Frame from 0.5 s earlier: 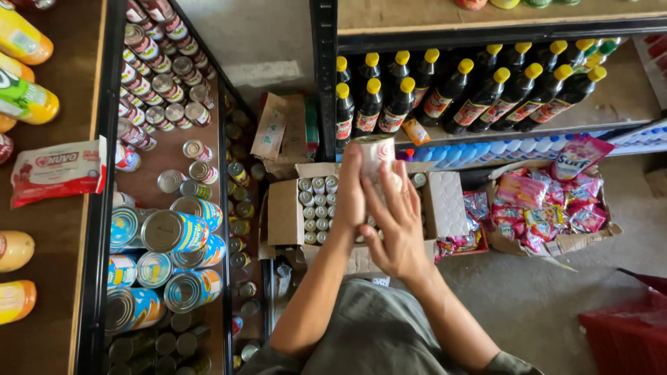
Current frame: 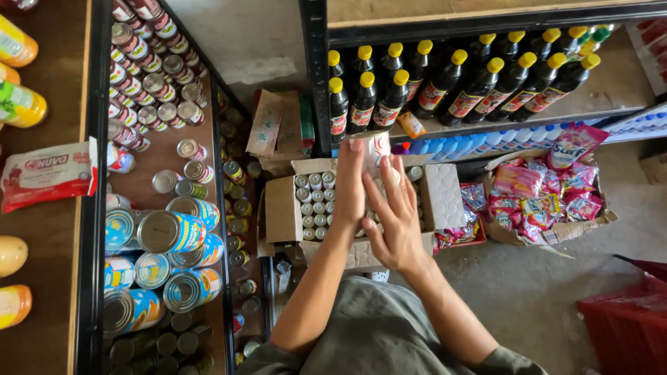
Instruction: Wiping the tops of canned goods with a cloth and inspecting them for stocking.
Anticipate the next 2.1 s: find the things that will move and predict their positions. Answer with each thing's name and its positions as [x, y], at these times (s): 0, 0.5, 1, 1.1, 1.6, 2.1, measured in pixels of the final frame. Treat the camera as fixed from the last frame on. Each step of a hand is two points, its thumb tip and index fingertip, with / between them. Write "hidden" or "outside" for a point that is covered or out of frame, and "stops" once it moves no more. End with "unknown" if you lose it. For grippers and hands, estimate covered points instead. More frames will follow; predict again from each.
left hand: [368, 141]/[365, 127] [358, 139]/[365, 135] [374, 133]/[389, 131] [370, 144]/[394, 164] [358, 137]/[377, 138] [370, 147]/[375, 127]
right hand: [365, 222]/[364, 176] [367, 222]/[364, 170] [367, 222]/[376, 173] [375, 204]/[385, 147] [360, 210]/[364, 149] [361, 201]/[364, 144]

